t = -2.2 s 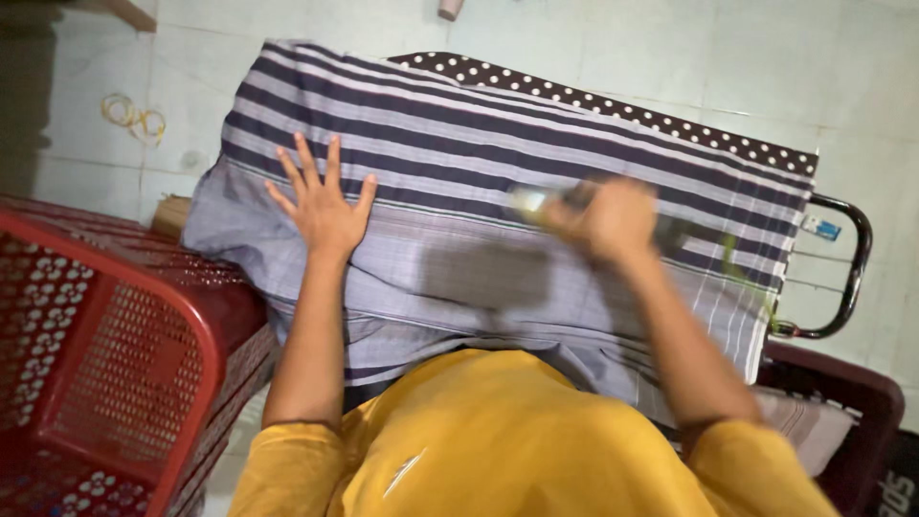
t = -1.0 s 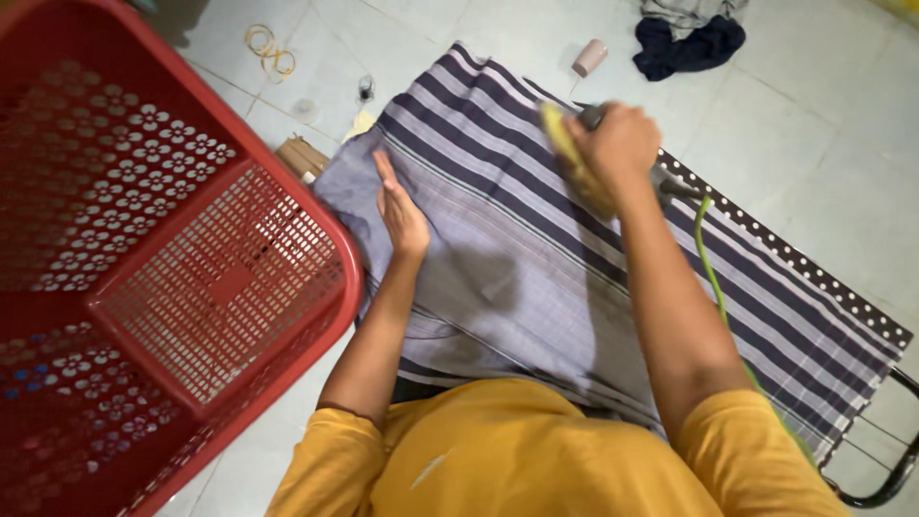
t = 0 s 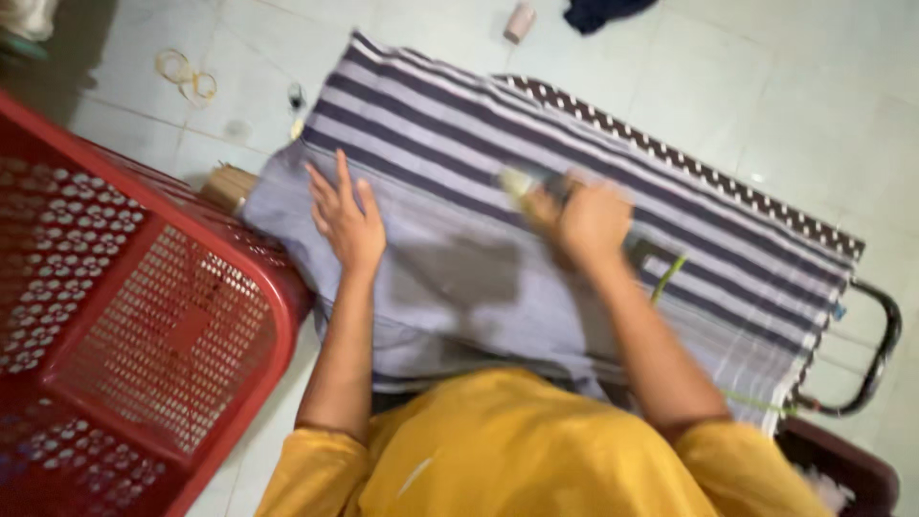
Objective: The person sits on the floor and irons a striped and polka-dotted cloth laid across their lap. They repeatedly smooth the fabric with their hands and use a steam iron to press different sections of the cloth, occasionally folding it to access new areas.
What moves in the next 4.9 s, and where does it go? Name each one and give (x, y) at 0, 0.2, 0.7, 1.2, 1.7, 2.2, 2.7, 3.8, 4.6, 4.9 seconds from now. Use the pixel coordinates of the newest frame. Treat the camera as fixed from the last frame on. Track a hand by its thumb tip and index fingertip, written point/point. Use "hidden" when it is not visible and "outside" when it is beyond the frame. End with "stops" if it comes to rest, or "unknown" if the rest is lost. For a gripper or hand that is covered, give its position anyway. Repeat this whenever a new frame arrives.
yellow and black iron with green cord: (569, 218) (658, 172) (679, 288) (870, 321) (852, 305) (879, 319) stops
lavender cloth with navy stripes: (510, 244) (526, 249) (525, 257) (539, 259) (540, 259) (546, 272) (566, 249) (591, 223) (601, 244) (582, 222)
left hand: (364, 182)/(337, 151) (371, 176)/(345, 144) (439, 189)/(420, 151) (446, 195)/(420, 157) (484, 314)/(499, 261) (535, 219)/(520, 219) (505, 278)/(516, 234) (571, 243)/(572, 208) (549, 150)/(552, 139) (441, 135)/(435, 95)
right hand: (531, 193)/(564, 188) (628, 130)/(658, 142) (661, 260)/(690, 275) (895, 283)/outside (849, 299)/outside (725, 369)/(726, 341) (613, 303)/(645, 271) (704, 198)/(751, 164) (700, 252)/(738, 231) (696, 248)/(743, 236)

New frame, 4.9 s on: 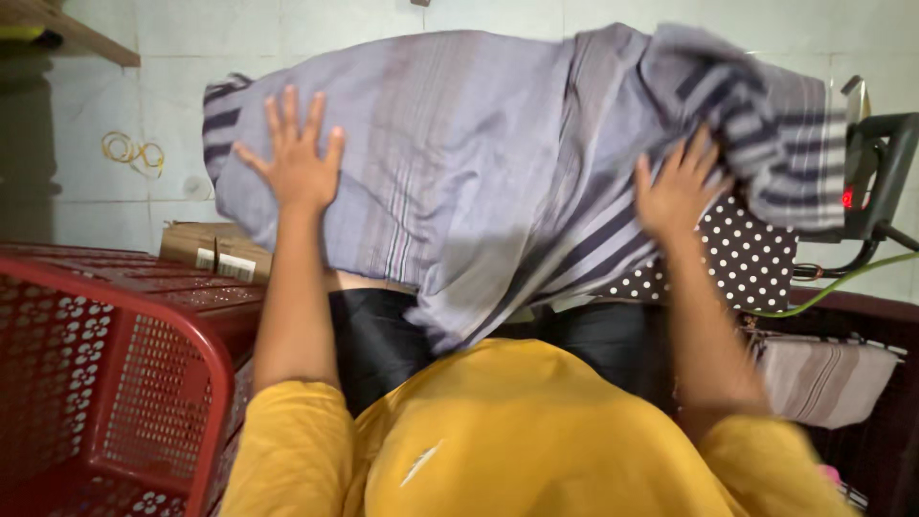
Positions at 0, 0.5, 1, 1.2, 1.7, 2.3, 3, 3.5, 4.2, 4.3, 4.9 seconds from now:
yellow and black iron with green cord: (870, 172) (870, 172) (870, 172) (870, 172) (870, 172) (870, 172) (870, 172) (870, 172) (722, 212) (694, 222) (716, 264)
lavender cloth with navy stripes: (510, 172) (466, 160) (487, 156) (505, 156) (521, 145) (550, 119) (544, 159) (516, 160) (500, 148) (502, 147) (491, 145)
left hand: (338, 132)/(319, 93) (377, 146)/(355, 115) (384, 149)/(363, 114) (370, 132)/(350, 90) (379, 229)/(412, 195) (314, 135)/(317, 106) (321, 244)/(326, 206) (319, 235)/(276, 226) (299, 203)/(291, 201) (294, 199)/(301, 199) (283, 200)/(295, 201)
right hand: (637, 162)/(684, 134) (593, 180)/(637, 154) (685, 154)/(719, 122) (696, 143)/(724, 107) (766, 245)/(763, 251) (827, 153)/(815, 150) (812, 278)/(844, 283) (913, 244)/outside (697, 187)/(721, 184) (657, 201)/(686, 200) (666, 255)/(706, 242)

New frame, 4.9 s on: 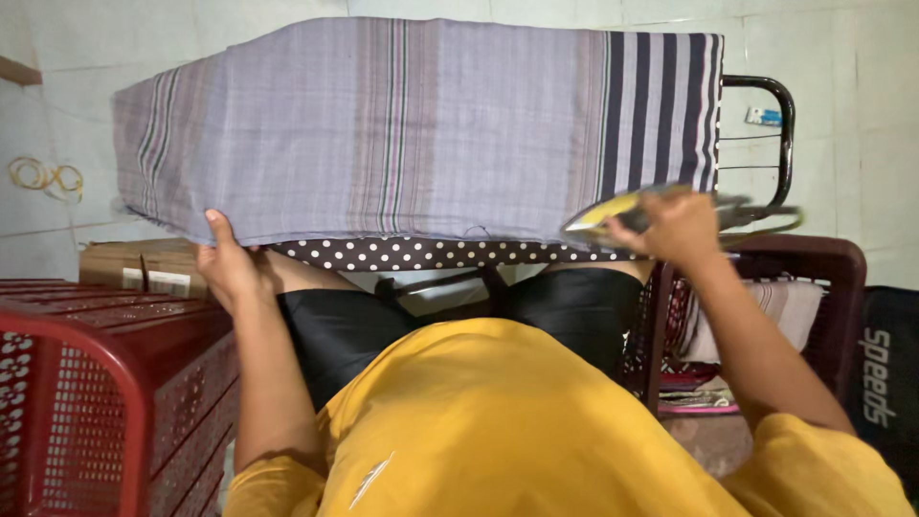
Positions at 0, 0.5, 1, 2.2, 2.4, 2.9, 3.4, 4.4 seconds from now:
yellow and black iron with green cord: (653, 224) (598, 204) (551, 197) (440, 105) (449, 54) (360, 57) (445, 181) (806, 114)
lavender cloth with navy stripes: (424, 132) (422, 136) (413, 136) (399, 150) (399, 139) (400, 143) (413, 136) (429, 145)
left hand: (208, 212)/(223, 211) (208, 214)/(218, 207) (197, 214)/(210, 209) (205, 231)/(213, 220) (204, 231)/(213, 219) (200, 235)/(208, 226) (193, 234)/(214, 240) (210, 244)/(223, 242)
right hand: (605, 221)/(642, 204) (556, 205)/(592, 177) (506, 215)/(539, 189) (395, 91)/(415, 76) (396, 28)/(436, 18) (301, 51)/(345, 19) (396, 180)/(432, 167) (820, 61)/(867, 74)

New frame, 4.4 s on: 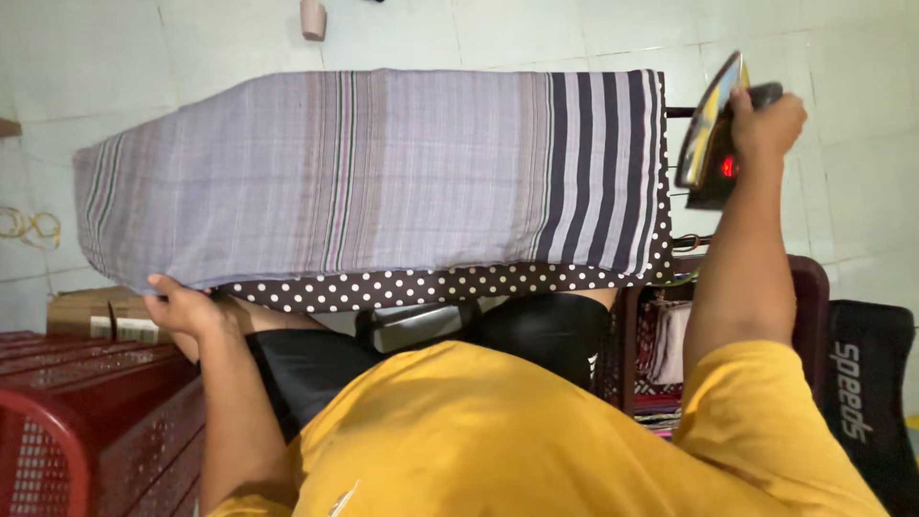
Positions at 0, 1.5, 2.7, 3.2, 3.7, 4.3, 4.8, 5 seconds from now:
yellow and black iron with green cord: (725, 136) (676, 147) (676, 147) (690, 132) (573, 147) (399, 169) (383, 133) (338, 236)
lavender cloth with navy stripes: (381, 172) (302, 184) (393, 185) (390, 172) (366, 176) stops
left hand: (155, 277)/(170, 274) (209, 257)/(198, 271) (364, 281)/(370, 304) (211, 253)/(225, 272) (204, 243)/(211, 256) (198, 247)/(214, 256) (178, 253)/(199, 255) (177, 254)/(201, 259)
right hand: (733, 88)/(776, 99) (469, 186)/(477, 183) (529, 132)/(533, 97) (656, 111)/(676, 98) unknown

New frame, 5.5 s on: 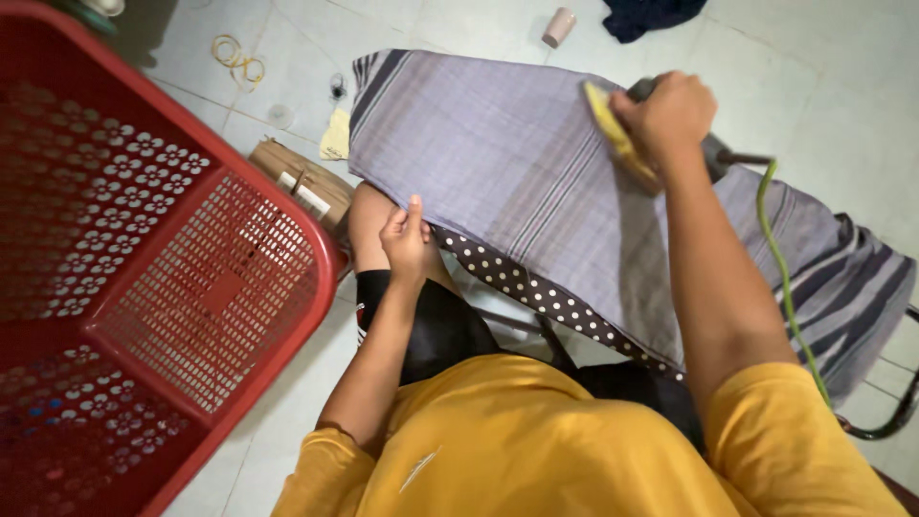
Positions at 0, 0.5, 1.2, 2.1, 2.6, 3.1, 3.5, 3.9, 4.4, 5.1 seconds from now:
yellow and black iron with green cord: (646, 136) (598, 141) (613, 142) outside outside outside stops
lavender cloth with navy stripes: (596, 204) (597, 197) (606, 212) (602, 217) (605, 229) (624, 237) (620, 235) (618, 233) (656, 248) (668, 253)
left hand: (413, 199)/(422, 213) (409, 195)/(421, 213) (402, 198)/(418, 216) (420, 202)/(400, 197) (420, 211)/(405, 204) (422, 216)/(412, 233) (519, 290)/(511, 296) (506, 281)/(501, 297) (570, 297)/(566, 309) (438, 166)/(417, 167)
right hand: (603, 104)/(647, 109) (554, 134)/(593, 127) (571, 118)/(608, 122) outside outside (630, 300)/(662, 262) (725, 341)/(745, 309) (685, 243)/(708, 231) (755, 228)/(785, 200) (671, 316)/(697, 282)

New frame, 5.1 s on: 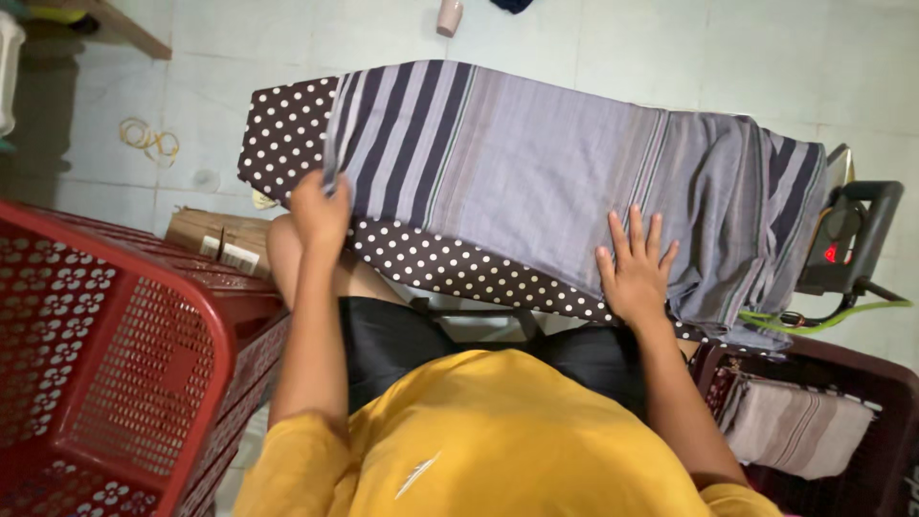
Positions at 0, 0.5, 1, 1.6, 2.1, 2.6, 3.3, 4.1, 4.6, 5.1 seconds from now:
yellow and black iron with green cord: (844, 233) (826, 245) (739, 197) (606, 123) (491, 133) (376, 175) (495, 217) outside (893, 212) outside
lavender cloth with navy stripes: (574, 194) (551, 195) (543, 177) (537, 176) (534, 190) (521, 175) (553, 181) (648, 200) (657, 211) (677, 208)
left hand: (339, 175)/(321, 182) (309, 220)/(306, 216) (313, 212)/(319, 210) (311, 220)/(316, 217) (308, 223)/(313, 225) (300, 226)/(308, 227) (296, 217)/(298, 214) (625, 278)/(627, 282) (548, 308)/(539, 276) (628, 285)/(613, 261)
right hand: (597, 252)/(612, 213) (879, 196)/(878, 201) unknown

